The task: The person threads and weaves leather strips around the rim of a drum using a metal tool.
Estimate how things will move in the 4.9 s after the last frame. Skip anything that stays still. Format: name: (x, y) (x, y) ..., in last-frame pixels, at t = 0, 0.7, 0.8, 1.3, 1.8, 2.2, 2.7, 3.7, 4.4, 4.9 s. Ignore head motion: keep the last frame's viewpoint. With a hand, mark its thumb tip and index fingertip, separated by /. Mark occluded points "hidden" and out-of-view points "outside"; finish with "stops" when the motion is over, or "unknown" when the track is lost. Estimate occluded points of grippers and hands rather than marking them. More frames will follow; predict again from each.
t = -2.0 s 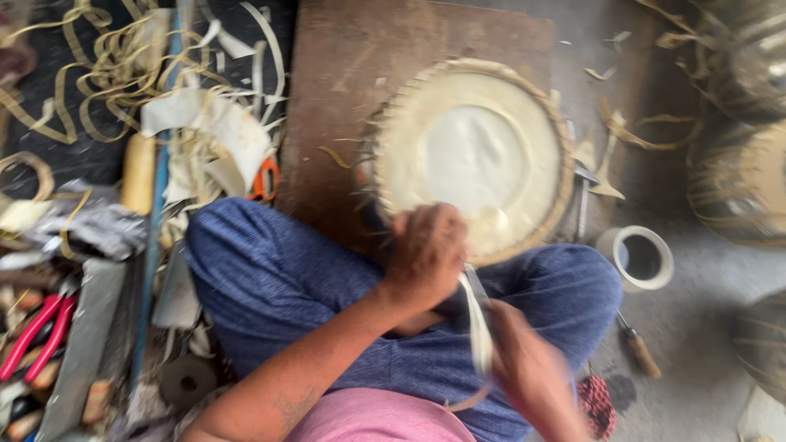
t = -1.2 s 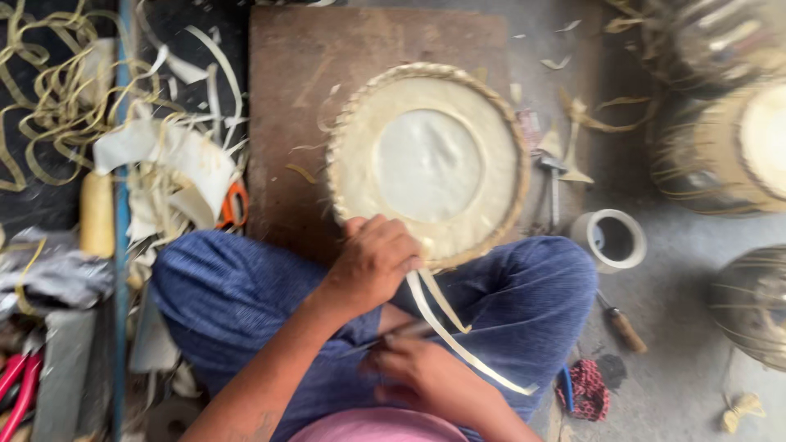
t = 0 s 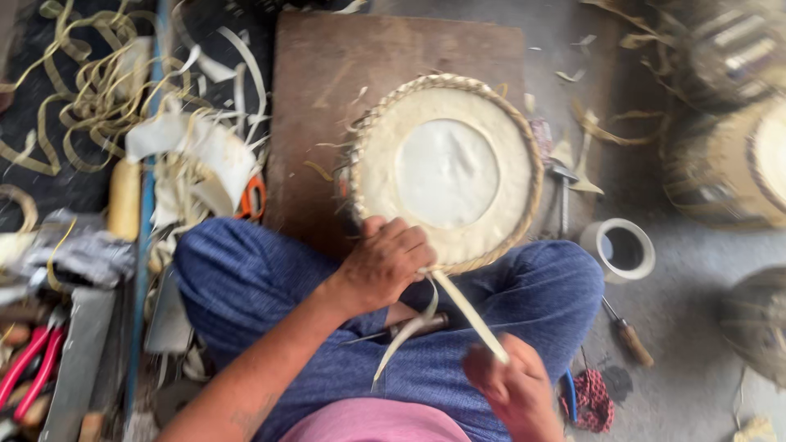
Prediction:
metal drum with braided hide rim: (445, 174) (417, 174) (415, 186) (440, 170) (442, 162) (433, 154) (433, 152) (435, 164) (433, 159) (439, 175)
awl with dark wooden handle: (411, 327) (399, 352) (403, 350) (587, 298) (515, 229) (526, 220) (540, 224) (506, 218) (499, 209) (468, 246)
pale leather strip: (469, 314) (502, 320) (519, 282) (535, 150) (552, 12) stops
pale leather strip: (405, 334) (417, 313) (450, 309) (482, 59) outside outside outside outside outside (482, 87)
left hand: (420, 271)/(429, 266) (414, 245)/(424, 231) (418, 232)/(423, 218) (471, 114)/(444, 126) (481, 132)/(455, 130) (500, 159)/(457, 129) (516, 180)/(462, 143) (500, 148)/(460, 130) (493, 147)/(456, 134) (474, 185)/(467, 185)
right hand: (519, 366)/(499, 386) (415, 357)/(415, 339) (424, 373)/(424, 350) (581, 319)/(592, 278) (511, 256)/(523, 210) (523, 250)/(531, 202) (530, 245)/(532, 198) (498, 236)/(514, 198) (481, 219)/(503, 176) (463, 266)/(482, 226)

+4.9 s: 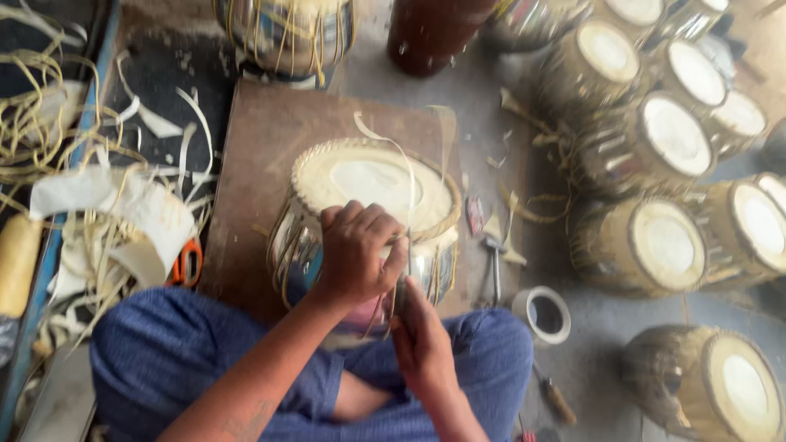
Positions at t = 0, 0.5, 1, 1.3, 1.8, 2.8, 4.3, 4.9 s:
metal drum with braided hide rim: (371, 227) (363, 242) (359, 239) (389, 246) (393, 244) (385, 251) (355, 221) (374, 257)
awl with dark wooden handle: (400, 295) (390, 366) (400, 375) (400, 375) (400, 375) (400, 375) (410, 426) (359, 420)
pale leather strip: (403, 160) (432, 399) outside (451, 342) (443, 310) (412, 295) (391, 305) (419, 339)
left hand: (403, 237)/(398, 237) (393, 314)/(402, 308) (368, 298)/(360, 283) (384, 327)/(395, 299) (389, 320)/(396, 308) (393, 304)/(387, 299) (360, 215)/(354, 207) (382, 332)/(372, 307)
right hand: (396, 315)/(413, 275) (423, 327)/(407, 331) (495, 430)/(483, 425) (404, 328)/(405, 320) (410, 331)/(429, 311) (416, 341)/(418, 332) (391, 418)/(396, 407) (385, 348)/(402, 345)

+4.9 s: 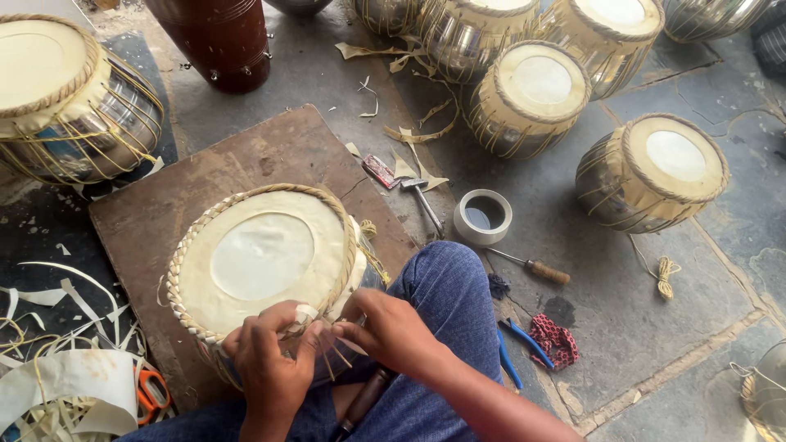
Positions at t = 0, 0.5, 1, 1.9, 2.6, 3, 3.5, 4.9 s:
metal drum with braided hide rim: (268, 273) (264, 266) (267, 260) (261, 258) (257, 252) (257, 247) (251, 242) (270, 257)
awl with dark wooden handle: (366, 399) (366, 399) (366, 399) (389, 328) (369, 297) (360, 283) (354, 274) hidden
pale leather strip: (307, 316) (344, 322) (349, 344) (315, 310) (315, 298) (315, 298) (315, 298) (341, 328)
left hand: (320, 323)/(294, 311) (321, 320)/(314, 308) (312, 309)/(304, 290) (281, 246)/(274, 245) (316, 260)/(276, 246) (319, 248)/(267, 240) (304, 228)/(261, 228) (309, 316)/(312, 306)
right hand: (338, 332)/(353, 319) (373, 330)/(377, 327) (377, 367)/(363, 362) (386, 358)/(378, 303) (380, 319)/(359, 277) (361, 305)/(347, 265) (354, 301)/(347, 255) (354, 346)/(345, 338)

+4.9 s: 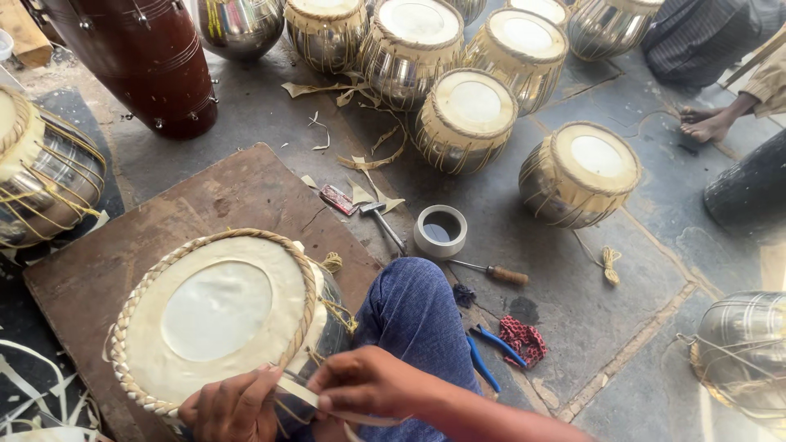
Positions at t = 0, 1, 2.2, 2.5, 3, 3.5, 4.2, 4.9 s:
metal drum with braided hide rim: (221, 322) (229, 315) (228, 316) (225, 318) (236, 299) (215, 323) (199, 324) (205, 315)
awl with dark wooden handle: hidden (304, 402) (326, 392) (307, 380) (328, 328) (367, 395) outside outside
pale leather strip: (157, 215) (157, 215) (157, 215) outside (326, 383) (334, 357) (325, 414) (314, 426)
pale leather strip: (301, 393) (199, 374) (203, 375) (141, 319) (223, 280) hidden hidden hidden
left hand: (271, 378)/(273, 366) (267, 356)/(260, 350) (274, 359)/(265, 360) (245, 319)/(237, 309) (276, 294)/(276, 290) (239, 334)/(233, 329) (252, 374)/(255, 353) (241, 381)/(210, 364)
right hand: (321, 404)/(311, 396) (296, 348)/(263, 329) (323, 384)/(323, 356) (302, 367)/(275, 360) (331, 356)/(324, 316) (384, 419)/(371, 388) (296, 360)/(297, 355) (353, 432)/(334, 430)

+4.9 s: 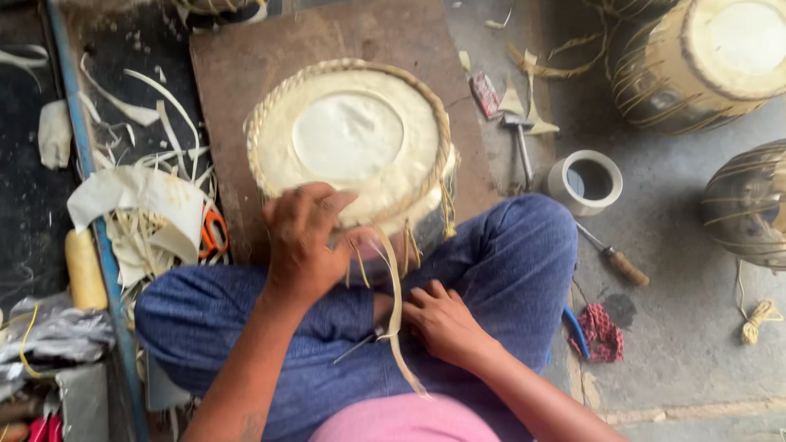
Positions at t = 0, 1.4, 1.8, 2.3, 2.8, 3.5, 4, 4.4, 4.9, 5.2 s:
metal drum with braided hide rim: (351, 160) (347, 169) (346, 161) (343, 162) (350, 165) (346, 178) stops
awl with dark wooden handle: (383, 331) (554, 151) (392, 140) (346, 153) (387, 213) (375, 192) stops
pale leather strip: hidden (303, 247) (268, 199) (250, 177) (262, 254) (323, 347) (352, 338) (340, 343) (334, 327) (333, 326)
left hand: (370, 238)/(352, 207) (352, 229)/(343, 213) (352, 222)/(345, 208) (341, 215)/(332, 197) (338, 224)/(331, 206) (362, 309)/(358, 311) (349, 313)/(350, 313) (383, 331)/(390, 318) (348, 298)/(351, 292) (357, 298)/(361, 293)
right hand: (419, 327)/(404, 316) (577, 72)/(587, 66) (391, 86)/(400, 91) (331, 80)/(332, 101) (400, 113)/(398, 145) (355, 356)/(352, 359) (414, 342)/(413, 343) (385, 348)/(375, 327) (405, 291)/(414, 282) (396, 306)/(401, 297)

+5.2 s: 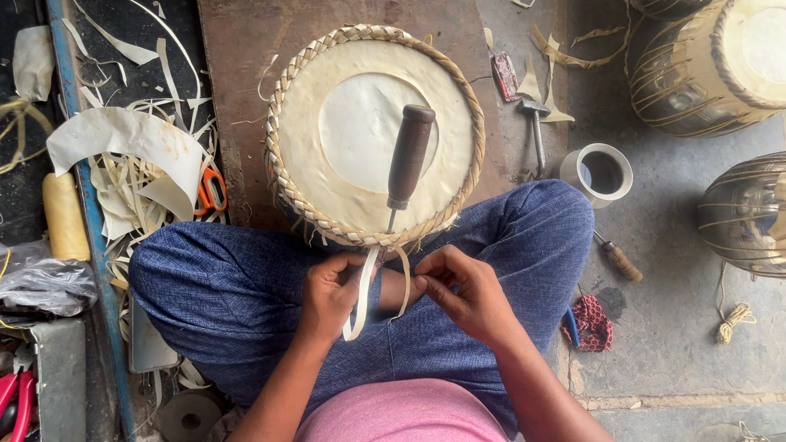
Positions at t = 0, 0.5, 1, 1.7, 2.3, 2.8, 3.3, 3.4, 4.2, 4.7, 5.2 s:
metal drum with braided hide rim: (375, 139) (375, 139) (382, 144) (373, 156) (389, 149) (383, 147) (380, 140) (379, 139) (371, 142) (378, 136) (371, 124)
awl with dark wooden handle: (409, 160) (404, 167) (408, 177) (498, 44) (425, 272) (425, 272) (425, 272) (425, 272) (721, 169) (671, 129) (373, 20)
pale leather strip: (361, 297) (372, 298) (382, 282) (411, 174) (411, 174) (431, 197) (452, 180) (517, 162) (409, 155) stops
left hand: (373, 269)/(376, 265) (375, 270)/(384, 264) (379, 258)/(363, 245) (380, 255)/(395, 242) (393, 251)/(392, 228) (399, 252)/(395, 232) (401, 244)/(392, 235) (398, 247)/(391, 234) (378, 249)/(370, 234) (393, 227)/(383, 216) (389, 205)/(382, 203)
right hand: (417, 283)/(422, 274) (405, 164)/(443, 111) (403, 129)/(401, 104) (485, 56)/outside (451, 273)/(447, 255) (423, 226)/(434, 209) (444, 192)/(453, 192) (499, 187)/(494, 196) (670, 188)/(715, 171) (693, 125)/(679, 129) (508, 57)/(499, 57)

